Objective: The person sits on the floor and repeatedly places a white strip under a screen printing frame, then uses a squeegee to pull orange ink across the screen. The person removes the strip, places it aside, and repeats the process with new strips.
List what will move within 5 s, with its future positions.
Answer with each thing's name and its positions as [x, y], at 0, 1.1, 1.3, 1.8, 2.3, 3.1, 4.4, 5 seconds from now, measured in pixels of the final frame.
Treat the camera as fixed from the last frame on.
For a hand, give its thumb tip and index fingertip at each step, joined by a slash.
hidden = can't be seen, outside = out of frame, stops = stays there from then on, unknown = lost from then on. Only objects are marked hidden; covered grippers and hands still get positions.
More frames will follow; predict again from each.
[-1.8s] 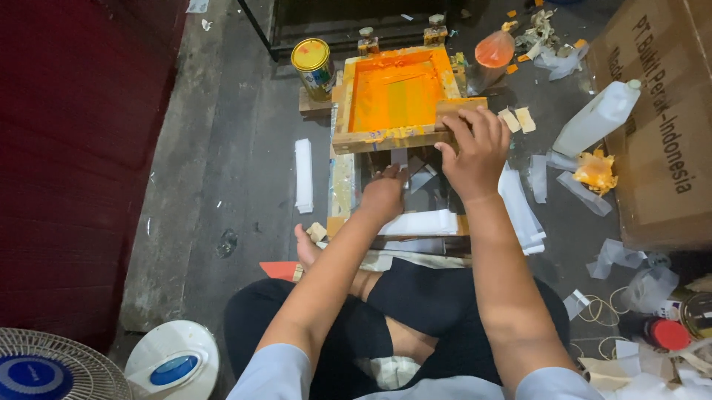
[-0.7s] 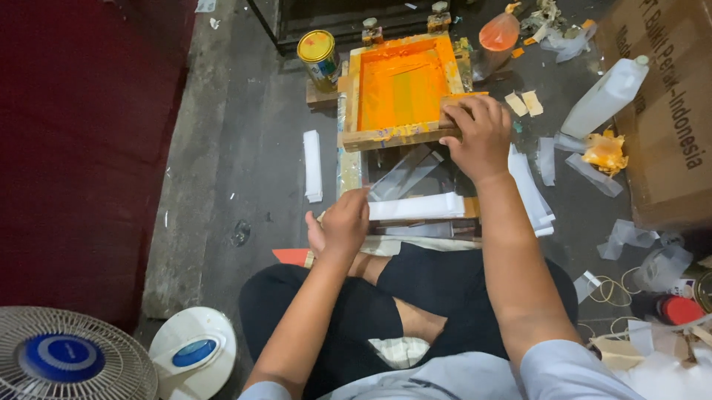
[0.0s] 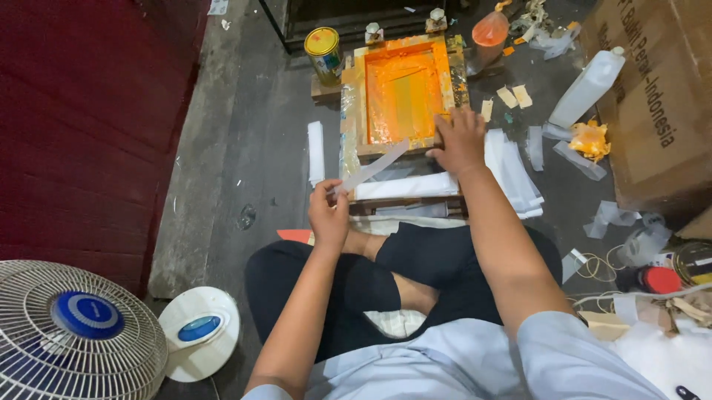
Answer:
translucent white strip: [373, 168] [314, 142] [312, 140] [311, 144] [316, 151] [310, 148] [316, 150] [316, 150]
left hand: [340, 195]/[338, 184] [307, 184]/[305, 177] [308, 186]/[306, 177] [308, 179]/[315, 174] [316, 180]/[315, 173] [311, 160]/[306, 157] [371, 199]/[367, 182] [372, 199]/[368, 183]
right hand: [431, 152]/[435, 117] [317, 113]/[317, 107] [315, 109]/[310, 99] [315, 118]/[310, 112] [321, 122]/[316, 118] [307, 139]/[303, 126] [428, 191]/[422, 174] [427, 191]/[422, 178]

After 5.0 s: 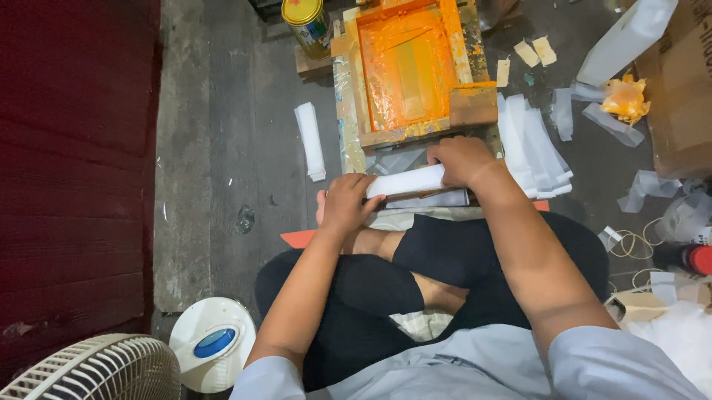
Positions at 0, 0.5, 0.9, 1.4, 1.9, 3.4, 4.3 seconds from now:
translucent white strip: [406, 180] [410, 180] [411, 179] [396, 162] [396, 120] [426, 165] [404, 133]
left hand: [382, 196]/[375, 177] [384, 196]/[376, 178] [384, 198]/[374, 173] [370, 170]/[363, 158] [404, 183]/[384, 159] [415, 210]/[408, 199] [392, 201]/[383, 175]
right hand: [445, 183]/[438, 168] [447, 176]/[441, 167] [444, 171]/[442, 169] [443, 162]/[437, 160] [406, 161]/[409, 153] [440, 105]/[432, 103] [407, 170]/[396, 147]

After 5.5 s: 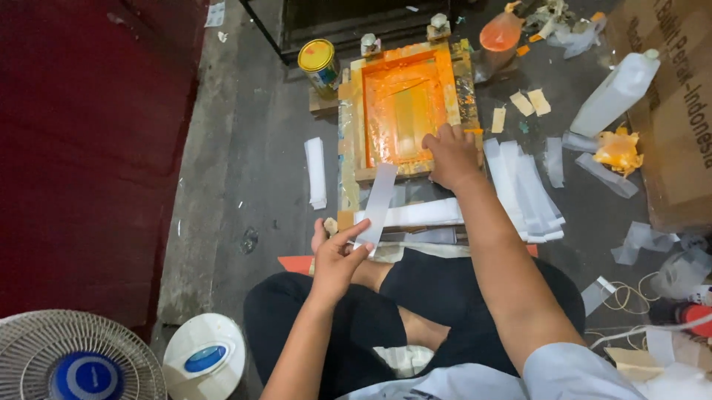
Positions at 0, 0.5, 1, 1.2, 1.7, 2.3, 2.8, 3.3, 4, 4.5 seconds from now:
wooden screen printing frame: [406, 111] [406, 109] [397, 89] [397, 83] [396, 80] [397, 82] [400, 106] [403, 115] stops
wooden squeegee: [467, 142] [468, 136] [461, 89] [462, 81] [461, 76] [461, 83] [455, 128] [454, 143] [394, 109] [396, 127]
translucent white strip: [377, 204] [373, 209] [374, 207] [385, 176] [405, 149] [405, 164] [405, 164] hidden hidden hidden
left hand: [364, 249]/[360, 224] [356, 250]/[353, 226] [361, 233]/[363, 221] [381, 208]/[379, 188] [410, 168]/[402, 150] [388, 190]/[376, 164] [362, 210]/[349, 184] [364, 207]/[351, 182] [359, 188]/[353, 174] [358, 186]/[353, 175]
right hand: [434, 177]/[428, 149] [433, 170]/[427, 148] [424, 128]/[429, 110] [424, 117]/[422, 102] [427, 116]/[419, 100] [424, 125]/[423, 104] [433, 164]/[436, 124] [434, 176]/[435, 148] [404, 122]/[394, 121] [404, 140]/[397, 132]

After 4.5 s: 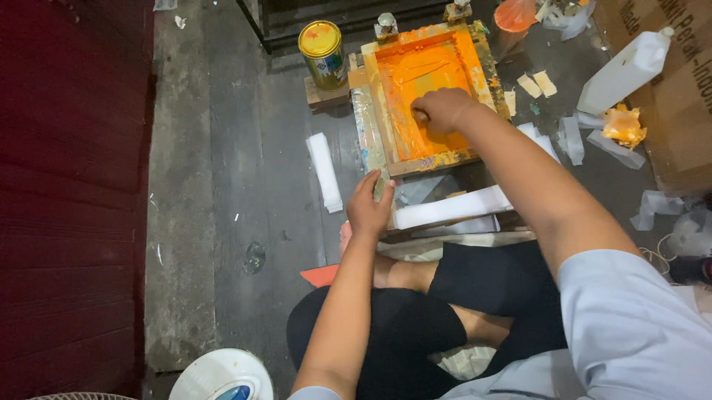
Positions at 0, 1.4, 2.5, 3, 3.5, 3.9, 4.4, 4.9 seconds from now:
wooden squeegee: [427, 114] [435, 154] [436, 148] [421, 102] [434, 151] [424, 98] [424, 115] [424, 104]
right hand: [433, 129]/[424, 120] [440, 160]/[436, 161] [444, 145]/[425, 153] [423, 113]/[420, 110] [437, 153]/[434, 152] [426, 107]/[421, 102] [423, 124]/[423, 122] [425, 113]/[417, 111]

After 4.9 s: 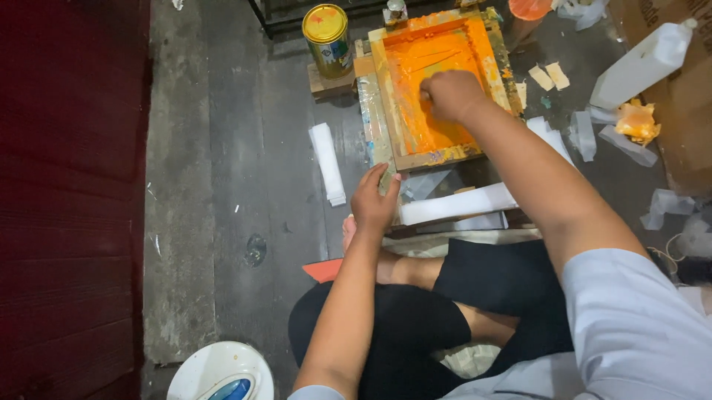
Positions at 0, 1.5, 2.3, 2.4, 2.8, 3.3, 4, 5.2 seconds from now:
wooden squeegee: [434, 94] [431, 92] [433, 81] [432, 80] [443, 143] [431, 83] [441, 141] [439, 129]
right hand: [435, 104]/[426, 102] [435, 110]/[421, 92] [420, 92]/[425, 89] [419, 104]/[418, 87] [437, 152]/[440, 145] [433, 96]/[426, 87] [443, 148]/[436, 144] [437, 127]/[438, 129]

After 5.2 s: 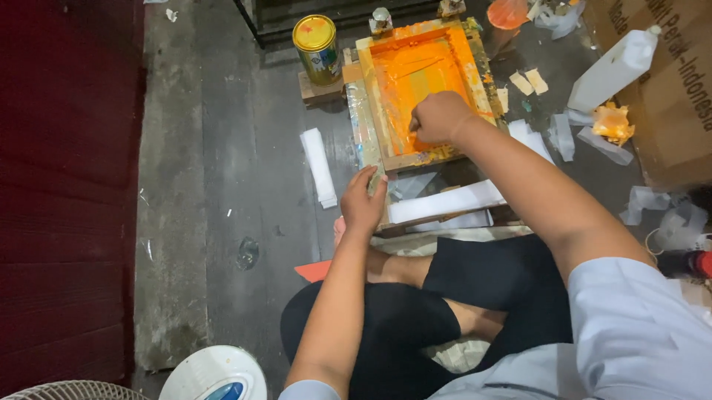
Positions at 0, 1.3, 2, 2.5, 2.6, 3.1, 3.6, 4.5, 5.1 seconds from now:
wooden screen printing frame: [424, 93] [424, 93] [422, 98] [421, 89] [421, 84] [427, 75] [427, 73] [426, 83] [423, 92]
wooden squeegee: [425, 130] [504, 128] [490, 129] [496, 108] [499, 100] [512, 78] [513, 77] [504, 109] [496, 125]
translucent white strip: hidden hidden hidden [448, 156] [448, 156] [438, 141] [431, 150] [432, 157] [424, 146]
left hand: [384, 178]/[376, 168] [387, 190]/[381, 175] [401, 191]/[385, 180] [417, 186]/[400, 178] [430, 179]/[411, 174] [445, 165]/[439, 150] [420, 184]/[425, 168] [393, 201]/[394, 193] [402, 205]/[391, 187]
right hand: [423, 128]/[424, 131] [510, 144]/[491, 120] [477, 159]/[477, 122] [481, 140]/[480, 118] [482, 134]/[483, 111] [488, 116]/[495, 92] [489, 112]/[503, 85] [486, 141]/[487, 101] [474, 162]/[470, 111]

